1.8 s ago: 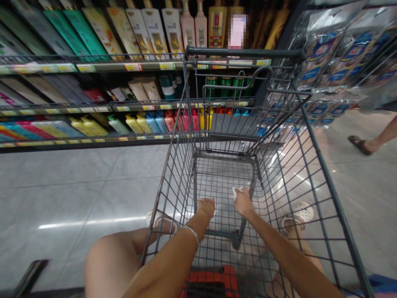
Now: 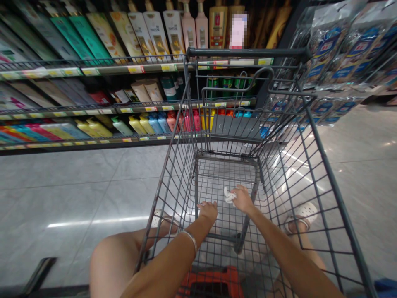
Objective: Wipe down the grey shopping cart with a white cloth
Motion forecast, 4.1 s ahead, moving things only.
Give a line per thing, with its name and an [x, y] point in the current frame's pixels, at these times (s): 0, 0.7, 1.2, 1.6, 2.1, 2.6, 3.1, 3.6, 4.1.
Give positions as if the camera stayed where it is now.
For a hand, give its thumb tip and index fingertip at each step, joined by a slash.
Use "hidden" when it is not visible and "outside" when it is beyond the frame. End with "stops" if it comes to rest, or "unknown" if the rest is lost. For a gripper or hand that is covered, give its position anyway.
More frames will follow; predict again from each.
white cloth: [230, 196] [234, 197] [246, 193] [244, 194] [215, 198] [226, 198] [254, 187] [216, 182] [207, 192]
right hand: [228, 197]/[229, 192] [230, 203]/[231, 198] [241, 199]/[245, 194] [241, 199]/[245, 195] [215, 209]/[214, 201] [235, 205]/[226, 202] [249, 190]/[253, 186] [211, 185]/[213, 181] [202, 197]/[203, 192]

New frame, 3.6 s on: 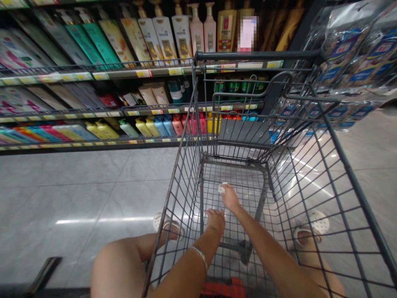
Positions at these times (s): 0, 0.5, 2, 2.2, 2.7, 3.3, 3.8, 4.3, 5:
white cloth: [222, 188] [213, 198] [232, 191] [215, 194] [235, 195] [230, 196] [245, 195] [240, 191] [238, 206]
right hand: [216, 192]/[219, 187] [207, 204]/[209, 198] [226, 193]/[231, 190] [211, 193]/[213, 190] [233, 192]/[233, 184] [238, 204]/[227, 198] [246, 200]/[241, 194] [234, 199]/[234, 189] [220, 220]/[223, 211]

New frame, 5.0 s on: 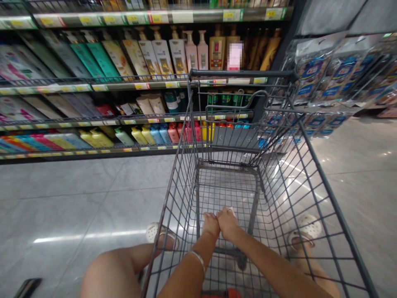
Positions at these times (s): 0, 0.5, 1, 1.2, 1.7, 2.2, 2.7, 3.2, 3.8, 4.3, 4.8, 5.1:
white cloth: [231, 211] [225, 217] [242, 205] [244, 203] [233, 208] [227, 213] [224, 203] [229, 188] [225, 194] [246, 194] [224, 192] [227, 192]
grey shopping cart: [238, 180] [237, 179] [236, 178] [236, 178] [233, 180] [230, 183] [226, 178] [226, 172] [226, 171] [231, 173] stops
right hand: [215, 225]/[217, 217] [221, 221]/[222, 216] [243, 204]/[246, 200] [244, 203]/[248, 198] [230, 210]/[234, 205] [224, 215]/[227, 208] [223, 206]/[225, 199] [219, 197]/[222, 191] [213, 204]/[214, 198] [244, 194]/[246, 190] [224, 198]/[217, 191] [226, 201]/[216, 201]

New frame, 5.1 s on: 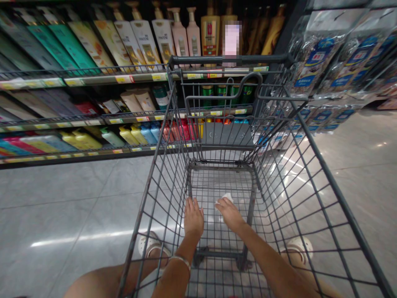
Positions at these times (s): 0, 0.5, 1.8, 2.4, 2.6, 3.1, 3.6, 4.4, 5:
white cloth: [226, 199] [244, 191] [223, 189] [240, 185] [224, 184] [205, 186] [233, 185] [196, 189] [221, 184]
right hand: [225, 210]/[214, 209] [248, 196]/[245, 184] [227, 194]/[218, 190] [238, 186]/[237, 181] [219, 187]/[217, 183] [197, 194]/[196, 193] [238, 192]/[230, 185] [199, 196]/[191, 191] [224, 189]/[215, 185]

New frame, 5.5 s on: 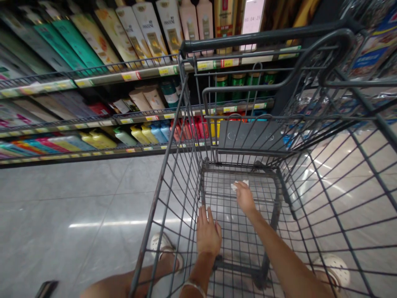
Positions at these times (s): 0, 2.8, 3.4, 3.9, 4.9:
white cloth: [239, 185] outside outside hidden outside
grey shopping cart: [251, 175] [261, 252] [266, 236] [272, 224] [274, 222]
right hand: [230, 186]/[232, 182] outside/[228, 296] outside unknown

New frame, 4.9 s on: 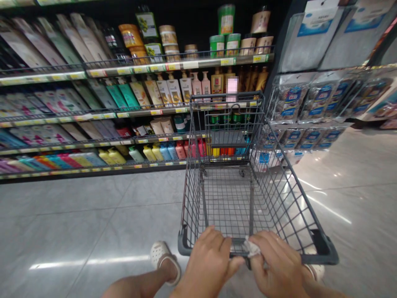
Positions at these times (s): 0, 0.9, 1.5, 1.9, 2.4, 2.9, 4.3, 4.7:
white cloth: [251, 248] [196, 259] [191, 268] [208, 272] [198, 269] [198, 250] [257, 260] [244, 263]
grey shopping cart: [234, 176] [234, 178] [238, 189] [241, 190] [240, 189] [242, 190] [242, 187] [243, 190]
left hand: [240, 259]/[231, 247] [184, 245]/[191, 234] [186, 213]/[185, 200] [194, 212]/[196, 195] [195, 211]/[198, 196] [197, 212]/[199, 199] [194, 210]/[197, 201] [221, 256]/[222, 264]
right hand: [263, 250]/[249, 242] [199, 265]/[194, 262] [192, 269]/[186, 250] [210, 272]/[203, 266] [201, 269]/[194, 265] [204, 246]/[205, 241] [265, 271]/[262, 264] [247, 266]/[243, 262]

